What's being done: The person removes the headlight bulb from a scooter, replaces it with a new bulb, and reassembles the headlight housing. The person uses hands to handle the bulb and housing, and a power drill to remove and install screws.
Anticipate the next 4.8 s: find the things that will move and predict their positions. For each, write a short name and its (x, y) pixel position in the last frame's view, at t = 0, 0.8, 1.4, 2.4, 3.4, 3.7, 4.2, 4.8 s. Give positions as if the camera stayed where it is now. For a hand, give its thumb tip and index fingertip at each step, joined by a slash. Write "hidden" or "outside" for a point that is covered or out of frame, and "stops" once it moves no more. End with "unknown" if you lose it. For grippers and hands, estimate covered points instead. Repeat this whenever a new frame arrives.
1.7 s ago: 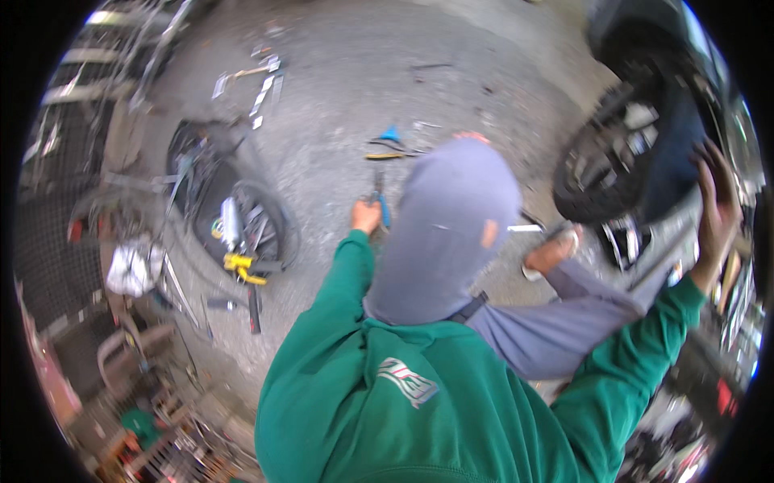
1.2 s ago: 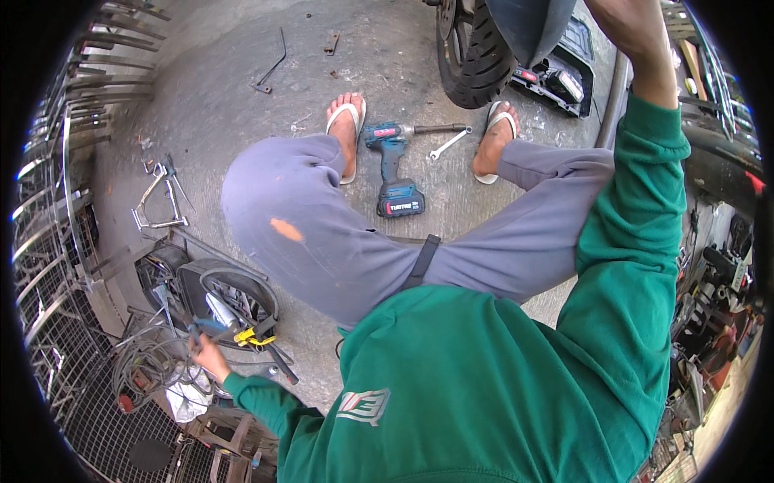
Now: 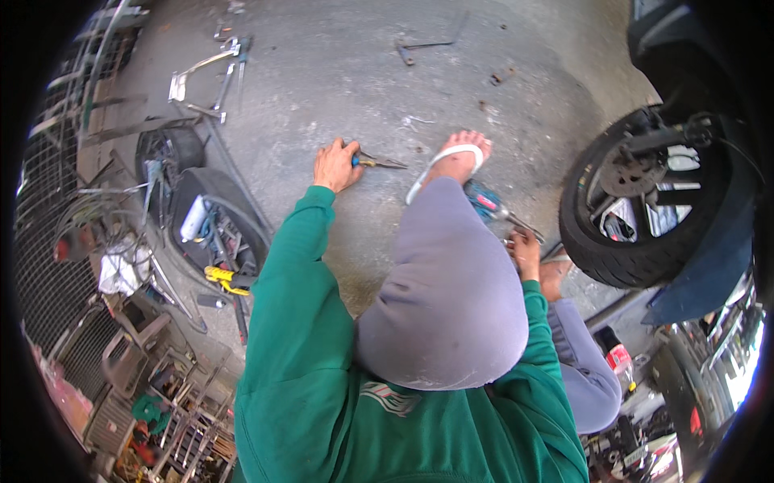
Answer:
yellow-black long-nose pliers bunched with a small blue tool: (369, 159) (349, 180) (186, 268) hidden hidden hidden hidden hidden
dark L-shaped hex wrench: (431, 45) (431, 45) (431, 45) (335, 83) (435, 93) (479, 70) stops
left hand: (357, 172)/(358, 152) (368, 183)/(364, 165) (194, 257)/(172, 246) (375, 78)/(377, 62) (415, 96)/(426, 85) (350, 64)/(338, 45) (261, 96)/(260, 101) (377, 66)/(379, 64)
right hand: (514, 231)/(514, 230) (513, 212)/(510, 216) (507, 210)/(504, 213) (506, 250)/(508, 248) (512, 256)/(510, 254) (515, 258)/(513, 260) (506, 259)/(507, 265) (471, 220)/(470, 218)

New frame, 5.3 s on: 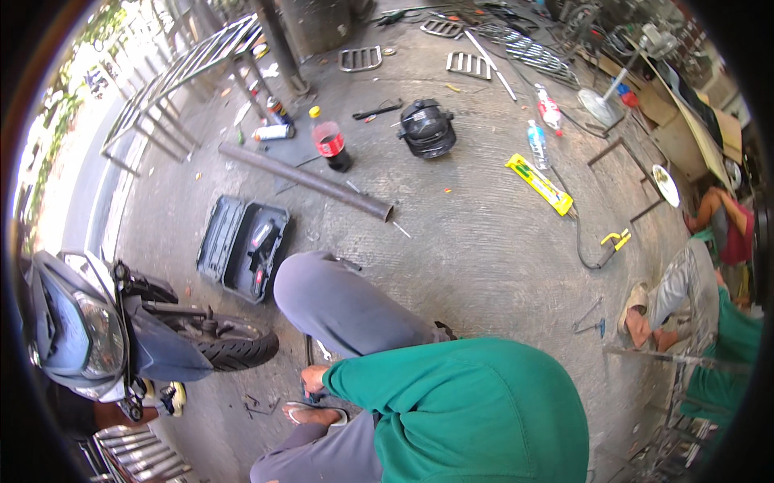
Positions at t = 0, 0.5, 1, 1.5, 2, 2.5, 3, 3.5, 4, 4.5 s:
left hand: (227, 459)/(225, 455) (249, 456)/(255, 447) (261, 453)/(256, 450) (264, 451)/(256, 437) (202, 420)/(210, 418) (269, 192)/(280, 203) (282, 162)/(284, 178) (422, 29)/(417, 43) (532, 52)/(524, 63) (476, 76)/(468, 86)
right hand: (308, 390)/(311, 387) (301, 367)/(302, 362) (326, 383)/(332, 377) (290, 362)/(298, 360) (428, 258)/(434, 268) (528, 204)/(528, 210) (583, 254)/(576, 267) (582, 232)/(575, 250) (623, 259)/(606, 266) (660, 262)/(654, 268)

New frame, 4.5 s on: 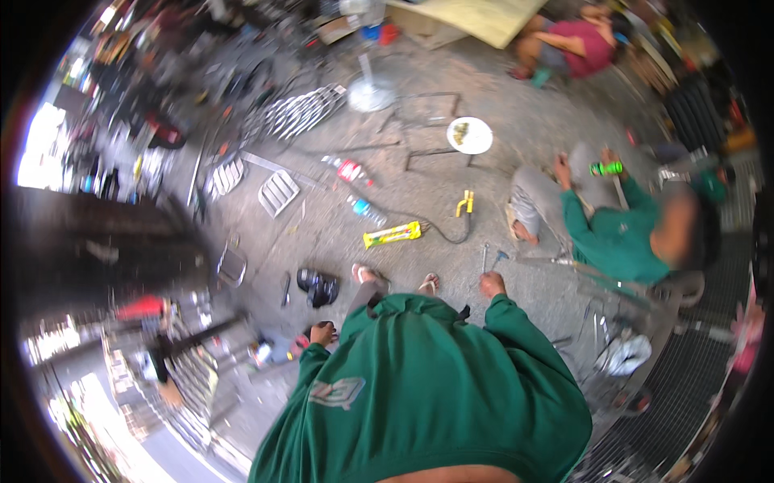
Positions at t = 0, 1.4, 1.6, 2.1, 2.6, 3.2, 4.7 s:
left hand: (330, 323)/(331, 324) (245, 272)/(247, 274) (219, 266)/(222, 267) (247, 266)/(253, 271) (152, 210)/(155, 211) (157, 189)/(161, 192) (169, 179)/(176, 187)
right hand: (480, 276)/(479, 280) (270, 167)/(276, 166) (253, 169)/(259, 168) (296, 151)/(302, 152) (260, 181)/(265, 180) (221, 110)/(225, 112) (183, 116)/(189, 117)

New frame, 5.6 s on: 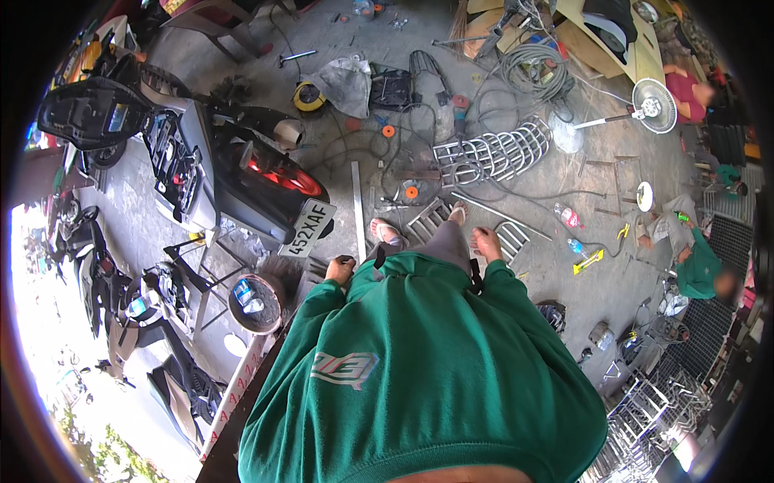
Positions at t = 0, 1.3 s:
left hand: (353, 260)/(352, 258) (240, 202)/(194, 196)
right hand: (473, 229)/(473, 231) (394, 122)/(398, 124)

